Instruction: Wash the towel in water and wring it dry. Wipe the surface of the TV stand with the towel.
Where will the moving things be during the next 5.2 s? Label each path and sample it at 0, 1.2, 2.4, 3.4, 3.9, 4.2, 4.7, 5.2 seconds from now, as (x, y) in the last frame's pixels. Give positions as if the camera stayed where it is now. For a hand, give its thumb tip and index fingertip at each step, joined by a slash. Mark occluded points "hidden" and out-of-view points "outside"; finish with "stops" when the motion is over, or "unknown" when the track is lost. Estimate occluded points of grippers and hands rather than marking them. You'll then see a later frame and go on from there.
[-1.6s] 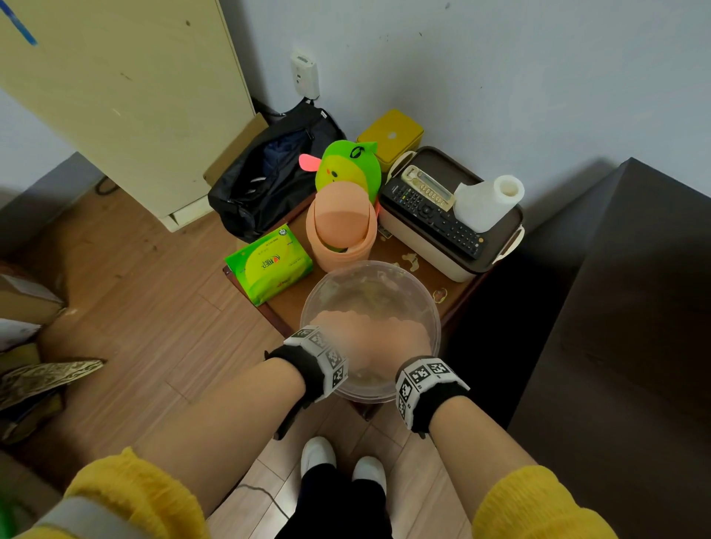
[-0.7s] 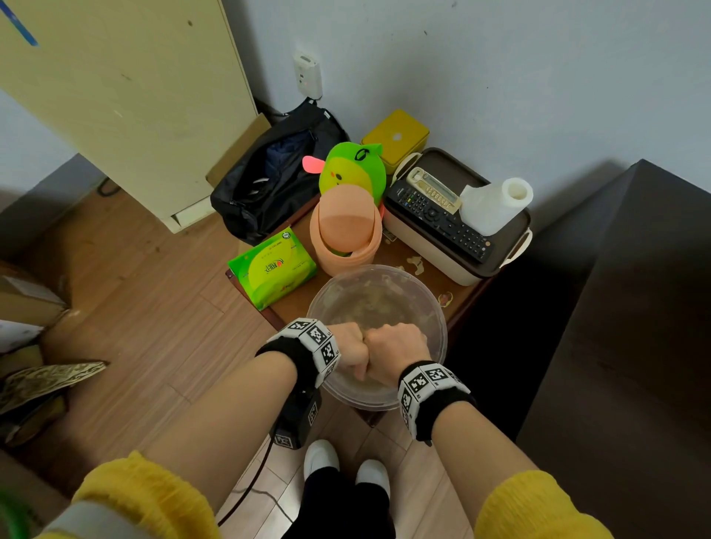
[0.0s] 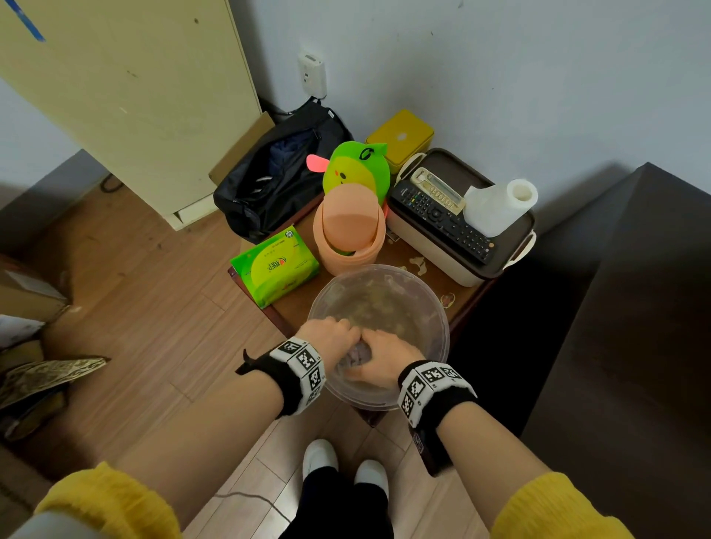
pink towel: (355, 355) hidden (493, 311) outside hidden hidden outside outside
left hand: (344, 340)/(354, 326) (354, 360)/(348, 363) (469, 349)/(442, 293) unknown
right hand: (341, 367)/(355, 342) (362, 361)/(370, 358) (580, 300)/(525, 291) unknown

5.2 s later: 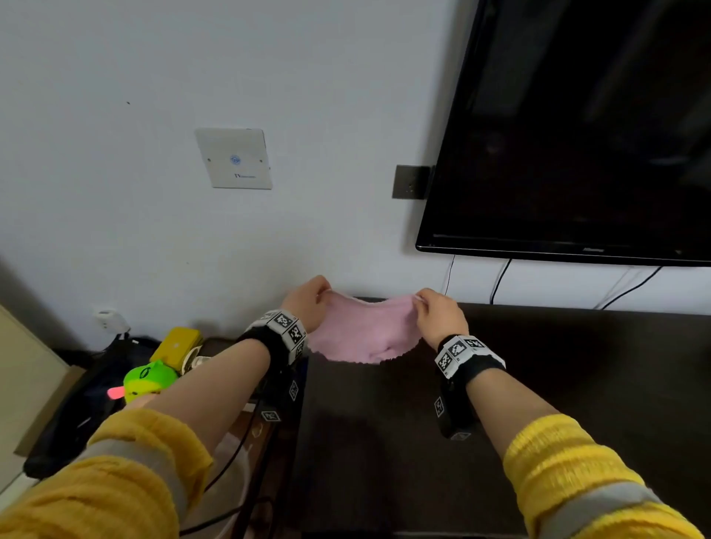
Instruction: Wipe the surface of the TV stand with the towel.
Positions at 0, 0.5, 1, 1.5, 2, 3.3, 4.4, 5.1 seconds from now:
pink towel: (366, 329) (379, 326) (377, 319) (366, 413) (361, 412) (349, 484) (359, 316) (381, 327)
left hand: (324, 294)/(327, 293) (342, 291)/(345, 294) (339, 317)/(342, 318) (323, 395)/(326, 395) (349, 410)/(345, 388) (347, 497)/(338, 461) (362, 312)/(354, 302) (381, 325)/(376, 314)
right hand: (417, 296)/(416, 304) (430, 298)/(424, 302) (413, 322)/(410, 325) (407, 389)/(404, 392) (366, 406)/(366, 389) (350, 484)/(358, 473) (358, 317)/(362, 303) (381, 330)/(382, 315)

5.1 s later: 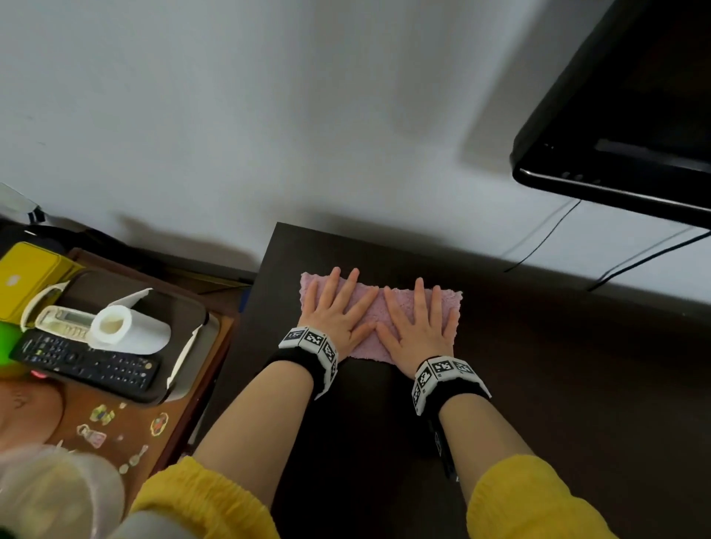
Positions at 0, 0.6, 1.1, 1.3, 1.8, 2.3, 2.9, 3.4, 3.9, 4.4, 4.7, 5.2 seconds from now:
pink towel: (379, 318) outside outside outside outside (492, 360) (517, 306) (531, 334) (547, 445) outside outside outside
left hand: (376, 324)/(376, 284) outside/(359, 509) outside outside outside/(461, 489) (495, 366)/(489, 323) (522, 311)/(512, 273) (536, 343)/(527, 301) (563, 467)/(534, 399) outside outside outside
right hand: (377, 323)/(388, 287) outside/(368, 511) outside outside outside/(486, 489) (495, 361)/(506, 326) (518, 310)/(530, 275) (537, 344)/(543, 303) (548, 454)/(554, 401) outside outside outside

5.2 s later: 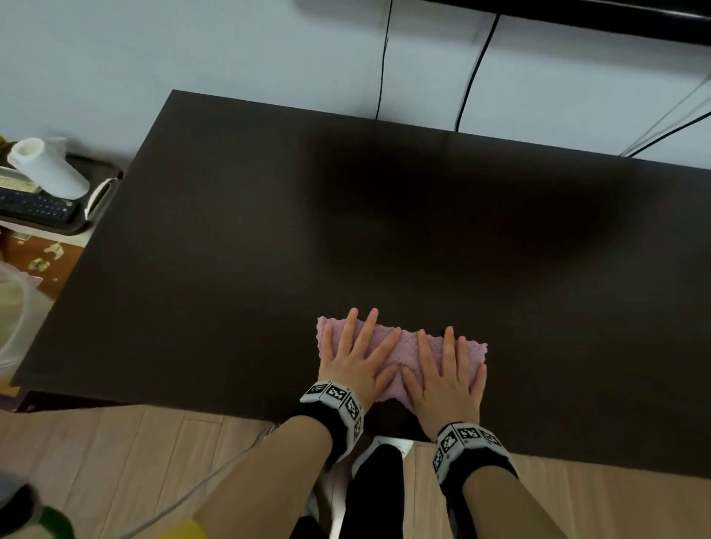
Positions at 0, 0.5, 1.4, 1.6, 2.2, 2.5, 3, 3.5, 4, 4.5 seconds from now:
pink towel: (400, 363) (432, 251) (440, 148) (456, 149) (472, 217) (463, 303) (459, 397) (540, 376) (538, 283) (534, 194)
left hand: (401, 368)/(399, 325) (435, 255)/(434, 222) (442, 146)/(435, 137) (455, 142)/(453, 124) (470, 215)/(469, 189) (462, 304)/(462, 271) (476, 408)/(457, 355) (549, 382)/(528, 340) (547, 280)/(529, 254) (540, 195)/(535, 169)
right hand: (409, 368)/(422, 330) (434, 258)/(450, 223) (448, 144)/(449, 124) (465, 146)/(467, 128) (478, 218)/(484, 191) (470, 306)/(477, 272) (462, 400)/(467, 364) (554, 390)/(538, 340) (541, 288)/(540, 254) (538, 202)/(543, 172)

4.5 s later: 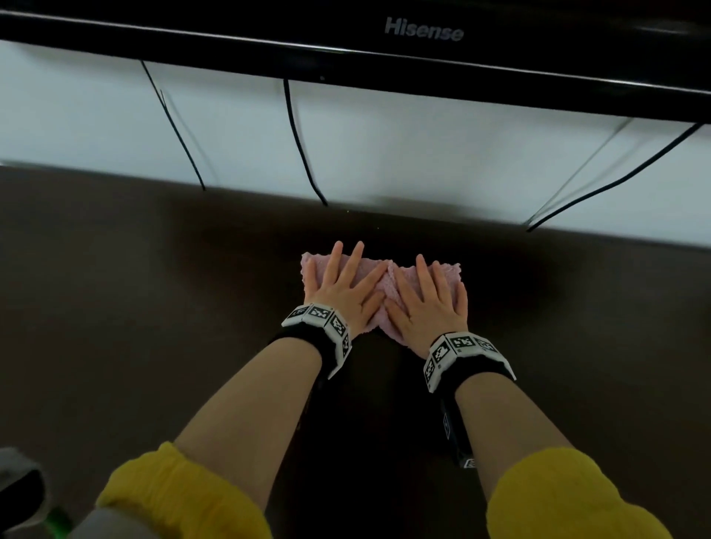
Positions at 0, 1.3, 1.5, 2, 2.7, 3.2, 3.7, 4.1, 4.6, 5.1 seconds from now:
pink towel: (381, 295) (461, 286) (468, 329) outside outside outside (617, 467) (596, 335) (596, 274) (648, 272)
left hand: (385, 298)/(385, 258) (468, 281)/(458, 251) (472, 325)/(465, 289) outside/(482, 497) outside outside (616, 459)/(601, 408) (604, 334)/(594, 296) (602, 271)/(595, 240) (658, 268)/(648, 239)
right hand: (385, 306)/(396, 262) (474, 295)/(474, 256) (480, 337)/(482, 293) outside/(504, 503) outside outside (653, 494)/(629, 423) (605, 347)/(605, 303) (606, 278)/(600, 243) (663, 280)/(653, 245)

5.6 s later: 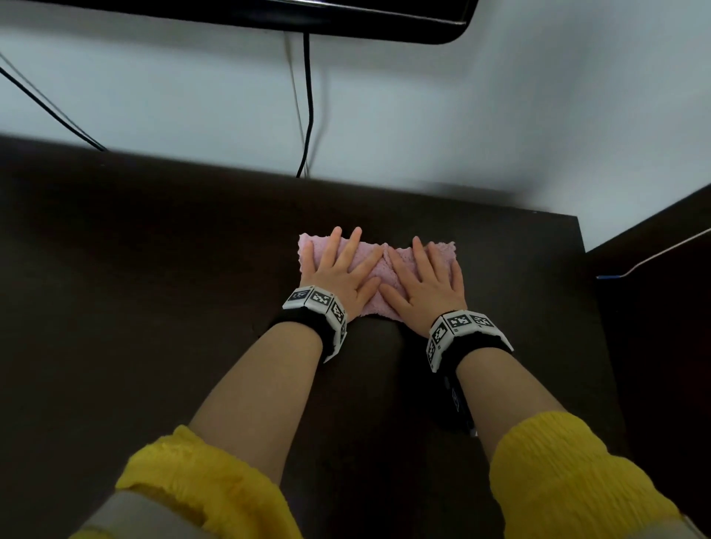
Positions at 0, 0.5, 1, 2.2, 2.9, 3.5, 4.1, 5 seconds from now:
pink towel: (378, 278) (348, 458) outside (469, 387) (482, 234) (507, 234) (541, 320) outside
left hand: (378, 276)/(382, 243) (344, 458)/(353, 403) outside/(348, 531) (470, 386)/(451, 341) (486, 231)/(483, 205) (511, 233)/(506, 208) (555, 322)/(545, 287) outside
right hand: (383, 283)/(391, 245) (349, 472)/(367, 412) outside (470, 410)/(486, 348) (486, 248)/(493, 204) (519, 227)/(513, 202) (563, 326)/(546, 289) outside

